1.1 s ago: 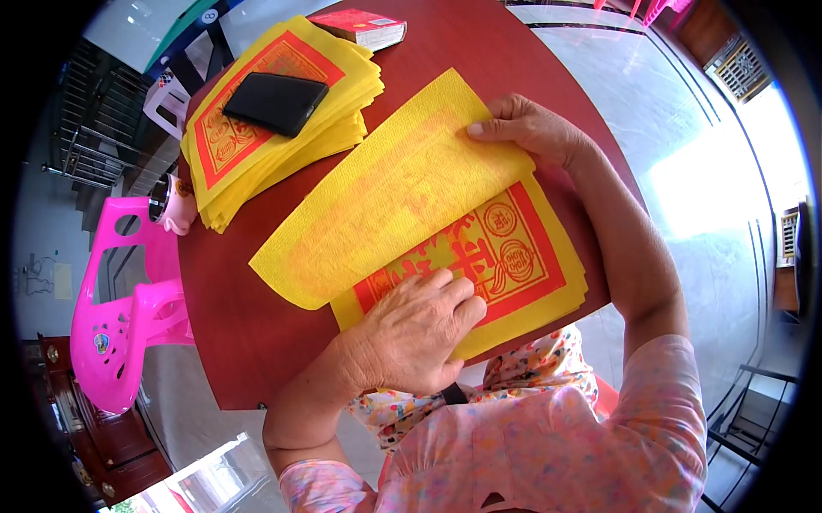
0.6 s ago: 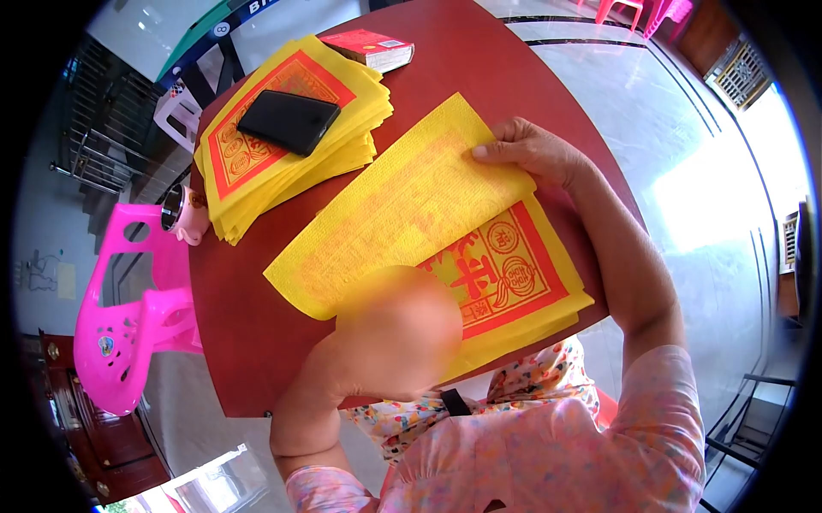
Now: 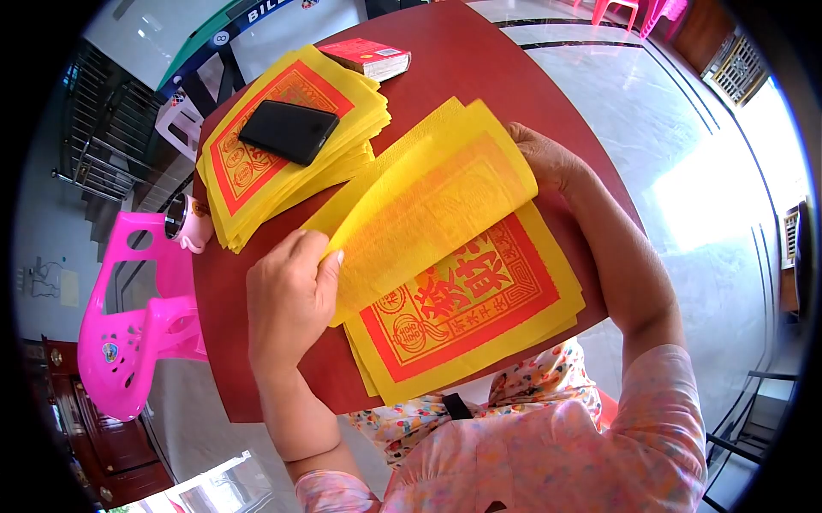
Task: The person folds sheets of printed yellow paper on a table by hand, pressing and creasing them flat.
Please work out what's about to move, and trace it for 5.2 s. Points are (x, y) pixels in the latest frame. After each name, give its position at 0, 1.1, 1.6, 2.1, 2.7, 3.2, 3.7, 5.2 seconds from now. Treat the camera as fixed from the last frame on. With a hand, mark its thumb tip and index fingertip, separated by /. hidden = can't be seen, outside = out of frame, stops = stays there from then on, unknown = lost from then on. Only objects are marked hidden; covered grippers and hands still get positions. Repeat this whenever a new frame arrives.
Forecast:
yellow paper sheet with red print: (421, 215) (400, 207) (400, 207) (401, 206) (402, 207) (399, 208) (406, 208) hidden
yellow paper sheet with red print: (456, 282) (456, 282) (456, 282) (456, 282) (456, 282) (455, 264) (457, 264) (407, 214)
left hand: (341, 255)/(323, 259) (474, 360)/(471, 328) (466, 372)/(477, 332) (466, 378)/(478, 331) (458, 371)/(476, 332) (448, 365)/(472, 337) (425, 345)/(429, 327) (475, 362)/(477, 326)

